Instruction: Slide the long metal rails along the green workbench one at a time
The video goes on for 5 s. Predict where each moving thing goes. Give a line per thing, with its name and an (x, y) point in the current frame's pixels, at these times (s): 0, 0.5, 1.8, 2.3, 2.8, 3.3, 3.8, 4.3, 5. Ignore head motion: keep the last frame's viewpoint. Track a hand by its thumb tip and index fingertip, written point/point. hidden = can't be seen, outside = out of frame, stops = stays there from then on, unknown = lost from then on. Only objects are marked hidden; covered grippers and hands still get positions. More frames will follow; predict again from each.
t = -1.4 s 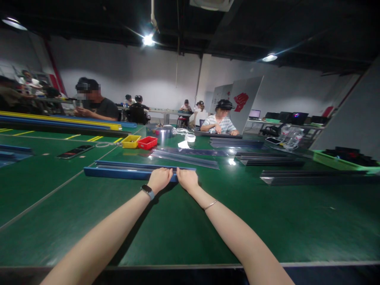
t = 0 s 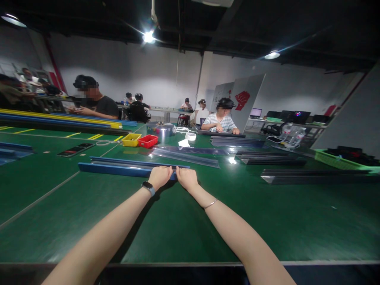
blue metal rail: (134, 168) (135, 168) (135, 168) (139, 169) (147, 170) (159, 172) (161, 172) (168, 173) (181, 174)
left hand: (173, 168)/(169, 174) (173, 169)/(170, 173) (173, 169)/(169, 173) (165, 165)/(160, 171) (173, 170)/(168, 174) (167, 167)/(162, 172) (162, 166)/(157, 170) (166, 167)/(163, 169) (165, 166)/(160, 171)
right hand: (178, 169)/(181, 174) (176, 170)/(179, 174) (178, 169)/(181, 173) (184, 167)/(187, 171) (178, 171)/(182, 173) (195, 170)/(195, 175) unknown

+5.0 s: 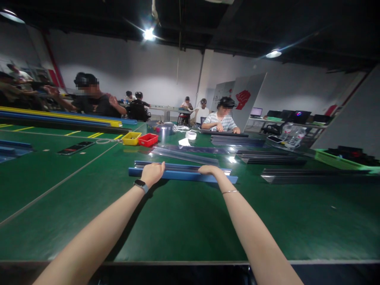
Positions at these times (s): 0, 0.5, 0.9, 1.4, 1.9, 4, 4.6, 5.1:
blue metal rail: (182, 173) (190, 174) (200, 173) (200, 173) (200, 174) (199, 174) (201, 170) (215, 166)
left hand: (166, 165)/(160, 170) (166, 165)/(160, 170) (167, 166)/(162, 170) (166, 165)/(162, 170) (166, 165)/(163, 170) (136, 157)/(147, 163) unknown

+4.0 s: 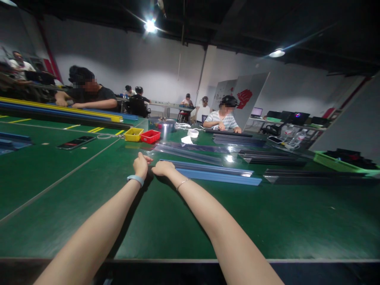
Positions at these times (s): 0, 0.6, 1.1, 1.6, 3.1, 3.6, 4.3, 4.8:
blue metal rail: (207, 173) (209, 170) (223, 166) (239, 166) (278, 162) stops
black metal rail: (275, 160) (275, 160) (275, 160) (275, 160) (275, 160) (264, 158) (247, 156) (201, 173)
right hand: (153, 169)/(157, 169) (157, 170)/(163, 168) (179, 162)/(184, 163) (205, 160)/(208, 164) (256, 158)/(259, 160) unknown

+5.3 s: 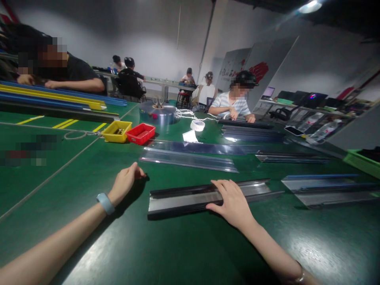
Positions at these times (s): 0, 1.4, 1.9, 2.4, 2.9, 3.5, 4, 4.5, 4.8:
black metal rail: (211, 199) (207, 199) (207, 200) (207, 200) (210, 198) (213, 197) (212, 196) (214, 190) (215, 189)
clear plastic strip: (189, 161) (191, 159) (195, 157) (194, 159) (201, 157) (209, 192) (208, 189) (211, 184) (212, 184)
left hand: (137, 164)/(143, 175) (154, 164)/(157, 161) (153, 161)/(155, 159) (153, 162)/(156, 160) (150, 168)/(154, 163) (154, 217)/(162, 208) (157, 214)/(164, 207) (170, 205)/(172, 204) (172, 206)/(176, 199)
right hand: (208, 205)/(213, 182) (203, 207)/(211, 184) (205, 207)/(210, 185) (204, 207)/(209, 185) (216, 211)/(211, 199) (217, 214)/(212, 207) (216, 213)/(212, 205) (221, 203)/(217, 199) (224, 202)/(220, 196)

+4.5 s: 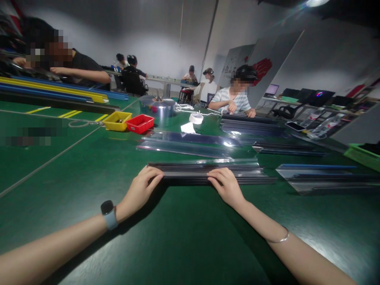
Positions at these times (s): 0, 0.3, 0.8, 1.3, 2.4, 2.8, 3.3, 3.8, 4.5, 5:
left hand: (161, 177)/(164, 178) (164, 179)/(169, 174) (162, 180)/(167, 173) (161, 178)/(165, 174) (161, 179)/(163, 176) (161, 178)/(163, 176) (164, 180)/(161, 178) (170, 179)/(165, 176) (171, 179)/(169, 171) (169, 177)/(167, 173)
right hand: (211, 180)/(207, 176) (213, 178)/(210, 174) (215, 177)/(211, 173) (214, 176)/(213, 172) (215, 175)/(214, 177) (215, 174)/(215, 177) (207, 174)/(210, 179) (180, 177)/(188, 177) (180, 176)/(183, 171) (178, 177)/(184, 172)

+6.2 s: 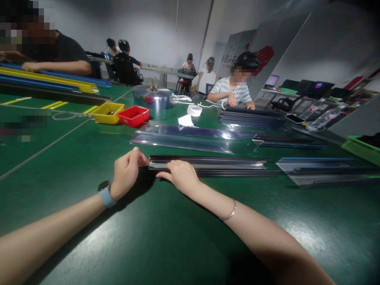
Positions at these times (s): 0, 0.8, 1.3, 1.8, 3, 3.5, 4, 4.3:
left hand: (138, 151)/(147, 163) (160, 168)/(162, 169) (162, 169)/(163, 168) (162, 171)/(165, 167) (162, 171)/(164, 169) (162, 171)/(164, 167) (162, 172)/(164, 168) (163, 173)/(165, 170)
right hand: (157, 176)/(169, 172) (163, 175)/(175, 171) (163, 174)/(171, 169) (165, 173)/(171, 168) stops

